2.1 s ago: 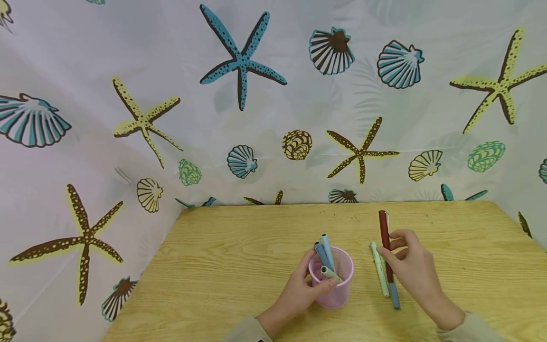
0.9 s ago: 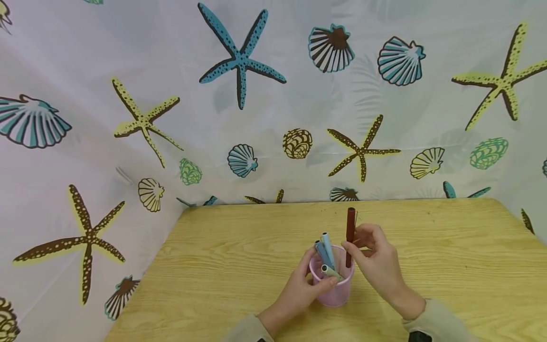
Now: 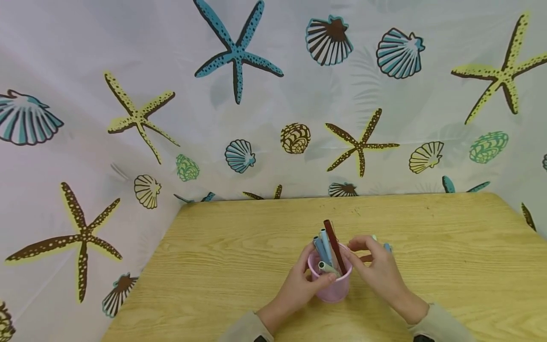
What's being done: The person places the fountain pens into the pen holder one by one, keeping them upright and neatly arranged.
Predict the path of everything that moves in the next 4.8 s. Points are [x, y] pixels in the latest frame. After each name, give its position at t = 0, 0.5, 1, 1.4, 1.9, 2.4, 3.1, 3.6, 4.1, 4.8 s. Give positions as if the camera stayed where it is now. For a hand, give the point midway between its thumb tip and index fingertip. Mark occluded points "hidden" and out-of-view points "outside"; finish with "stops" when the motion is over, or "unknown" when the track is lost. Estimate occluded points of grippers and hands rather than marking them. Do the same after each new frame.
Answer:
blue fountain pen: [388, 249] [388, 249] [388, 249] [388, 249] [388, 249] [392, 273] [394, 272] [397, 268] [394, 263] [375, 241]
right hand: [325, 241] [332, 242] [339, 240] [353, 238] [360, 239] [364, 246] [366, 251] [368, 245] [365, 237] [353, 224]

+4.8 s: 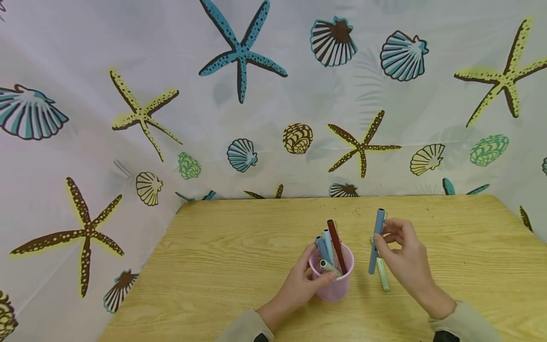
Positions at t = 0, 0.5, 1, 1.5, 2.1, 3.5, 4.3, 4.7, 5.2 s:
blue fountain pen: [376, 241] [369, 234] [355, 240] [345, 253] [342, 259] stops
right hand: [354, 224] [352, 221] [343, 223] [331, 232] [329, 236] [343, 236] [352, 236] [354, 242] [350, 247]

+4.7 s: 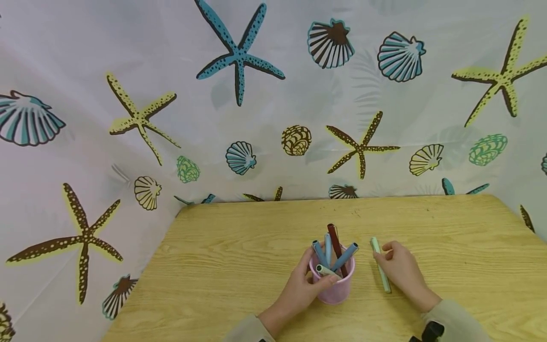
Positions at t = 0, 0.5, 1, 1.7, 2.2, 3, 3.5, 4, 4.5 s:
pale green fountain pen: [381, 265] [381, 264] [384, 263] [387, 257] [385, 245] [375, 233] [357, 247] [348, 258] [344, 262]
right hand: [354, 243] [350, 249] [353, 246] [357, 237] [356, 227] [354, 221] [338, 234] [328, 247] [331, 249]

